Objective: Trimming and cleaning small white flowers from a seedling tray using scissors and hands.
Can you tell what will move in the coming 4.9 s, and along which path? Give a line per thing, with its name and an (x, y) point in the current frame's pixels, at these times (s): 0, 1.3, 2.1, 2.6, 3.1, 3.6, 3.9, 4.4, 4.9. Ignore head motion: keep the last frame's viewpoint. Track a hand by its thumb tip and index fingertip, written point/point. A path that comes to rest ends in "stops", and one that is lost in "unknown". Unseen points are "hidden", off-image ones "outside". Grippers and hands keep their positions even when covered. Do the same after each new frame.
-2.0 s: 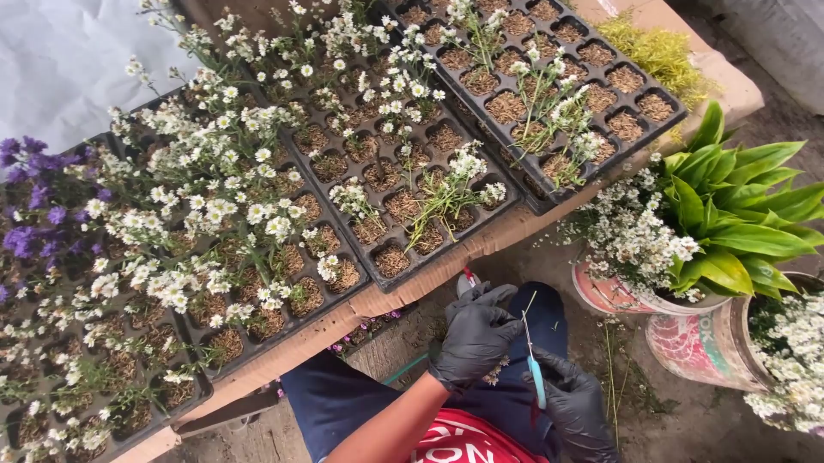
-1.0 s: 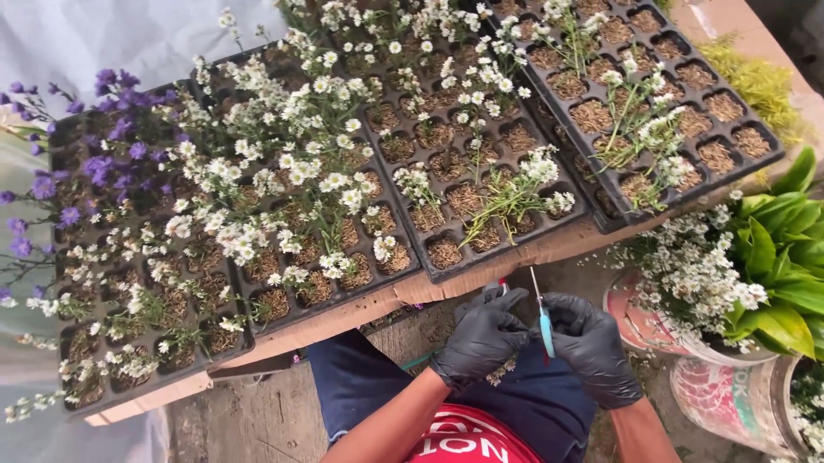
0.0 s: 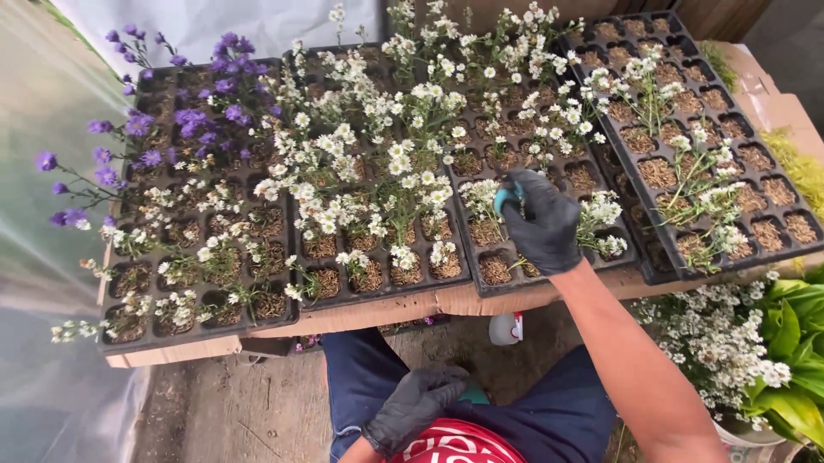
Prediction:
teal-handled scissors: (507, 197) (728, 271) (769, 220) (794, 221) stops
branched white flower sprig: (690, 168) (690, 168) (690, 168) (690, 168) (698, 153) (738, 129) (799, 122) (754, 180) (627, 231)
left hand: (466, 385)/(471, 378) (486, 398)/(486, 393) (480, 398)/(480, 401) (482, 397)/(482, 399) (475, 395)/(475, 393) (468, 396)/(471, 396) (473, 396)/(476, 396) (490, 390)/(493, 384) (551, 338)/(560, 332)
right hand: (503, 191)/(514, 171) (694, 272)/(720, 256) (754, 231)/(764, 236) (669, 181)/(673, 196) (662, 192)/(683, 205) (727, 179)/(717, 191) (740, 184)/(732, 183) (682, 234)/(687, 226) (595, 297)/(597, 284)

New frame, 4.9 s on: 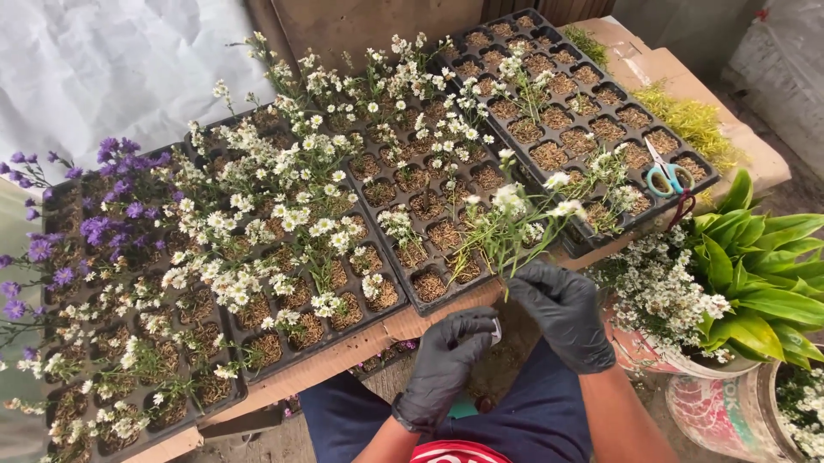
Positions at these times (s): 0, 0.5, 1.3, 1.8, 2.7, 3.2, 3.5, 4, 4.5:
branched white flower sprig: (521, 219) (522, 232) (520, 225) (588, 106) (556, 91) stops
left hand: (488, 337)/(494, 329) (494, 316)/(498, 329) (489, 317)/(502, 326) (447, 407)/(452, 422) (400, 415)/(404, 413) unknown
right hand: (512, 287)/(512, 274) (505, 295)/(505, 284) (508, 286)/(504, 279) (581, 157)/(591, 183) (634, 111)/(633, 126) (591, 109)/(592, 111) (593, 94)/(594, 94) (600, 119)/(594, 117) (569, 129)/(561, 129)

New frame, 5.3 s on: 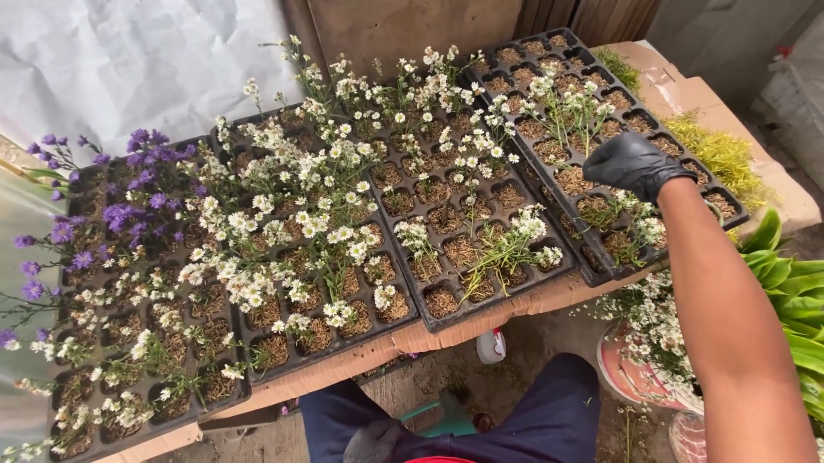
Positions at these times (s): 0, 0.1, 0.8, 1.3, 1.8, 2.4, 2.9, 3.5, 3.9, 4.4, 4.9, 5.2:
thin white flower sprig: hidden hidden hidden hidden hidden hidden hidden (662, 177) (704, 221) (552, 276) (476, 314) (496, 302)
left hand: (398, 429)/(402, 426) (398, 427)/(402, 423) (398, 425)/(402, 421) (397, 427)/(401, 423) (399, 429)/(403, 427) (401, 430)/(402, 426) (397, 427)/(401, 423) (397, 424)/(401, 420) (403, 428)/(407, 425) (455, 381)/(460, 371) (491, 359)/(504, 353) (505, 357)/(513, 350)
right hand: (585, 173)/(580, 172) (573, 184)/(578, 179) (654, 146)/(656, 159) (648, 155)/(636, 158) (697, 275)/(692, 275) (654, 299)/(650, 310) (616, 216)/(624, 243) (662, 223)/(647, 242) (677, 266)/(671, 274) (542, 353)/(544, 359) (494, 382)/(502, 371) (504, 369)/(508, 357)

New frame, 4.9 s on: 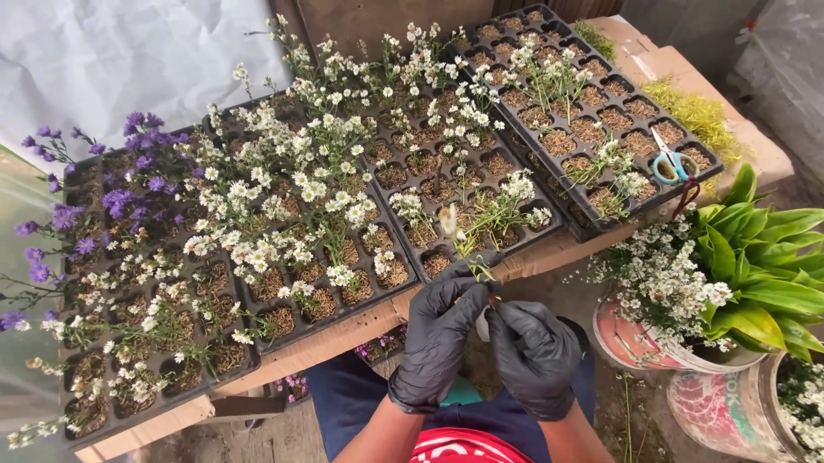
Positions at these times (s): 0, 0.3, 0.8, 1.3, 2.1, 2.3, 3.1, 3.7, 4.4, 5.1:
thin white flower sprig: (471, 255) (489, 244) (488, 240) (468, 229) (499, 241) (496, 242) (496, 277) (499, 288) (492, 291) (488, 292)
left hand: (487, 289)/(499, 284) (500, 288)/(508, 283) (496, 274)/(508, 275) (480, 263)/(489, 262) (499, 272)/(504, 264) (495, 273)/(499, 266) (477, 262)/(501, 260) (500, 279)/(503, 272) (495, 274)/(502, 272) (488, 275)/(493, 283)
right hand: (492, 319)/(499, 307) (501, 310)/(504, 299) (501, 306)/(505, 299) (549, 349)/(544, 343) (514, 285)/(521, 264) (499, 279)/(509, 265) (504, 275)/(504, 265) (511, 273)/(516, 260) (503, 276)/(499, 269) (572, 300)/(576, 314)

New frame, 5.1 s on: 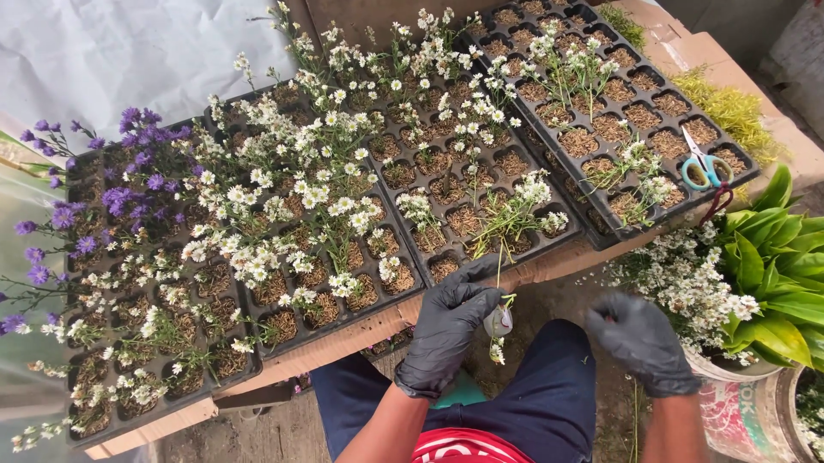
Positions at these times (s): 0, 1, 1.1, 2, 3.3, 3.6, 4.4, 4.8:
thin white flower sprig: (498, 309) (508, 322) (513, 322) (519, 310) (512, 310) stops
left hand: (498, 291)/(503, 300) (511, 302)/(510, 309) (510, 304)/(507, 307) (519, 324)/(524, 313) (504, 325)/(506, 330) stops
right hand: (587, 311)/(590, 325) (523, 316)/(519, 296) (526, 308)/(523, 297) (533, 300)/(536, 288) (519, 312)/(522, 302) (523, 313)/(524, 305) (524, 303)/(523, 288) (535, 294)/(531, 291)

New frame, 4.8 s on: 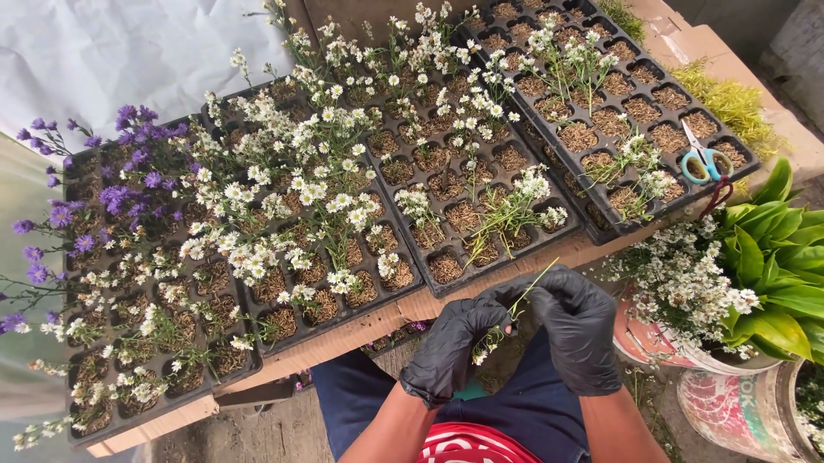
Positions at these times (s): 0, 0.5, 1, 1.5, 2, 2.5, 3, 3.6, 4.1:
teal-handled scissors: (697, 153) (697, 153) (706, 152) (764, 141) (671, 340) (630, 390) (615, 403) (607, 408) (607, 410)
thin white flower sprig: (512, 310) (510, 299) (519, 298) (520, 291) (579, 315) (603, 354) (599, 361) (598, 368) (599, 370)
left hand: (503, 325)/(505, 332) (504, 303)/(512, 317) (512, 304)/(518, 322) (515, 296)/(520, 313) (572, 318)/(572, 339) (595, 354)/(602, 371) (590, 366)/(598, 380) (589, 372)/(597, 386) (592, 376)/(598, 386)
right hand: (535, 290)/(531, 287) (597, 354)/(627, 381) (706, 162)/(716, 149) (763, 127)/(770, 122) (658, 355)/(649, 332) (595, 404)/(593, 373) (573, 414)/(588, 382) (567, 415)/(585, 386) (566, 412)/(582, 386)

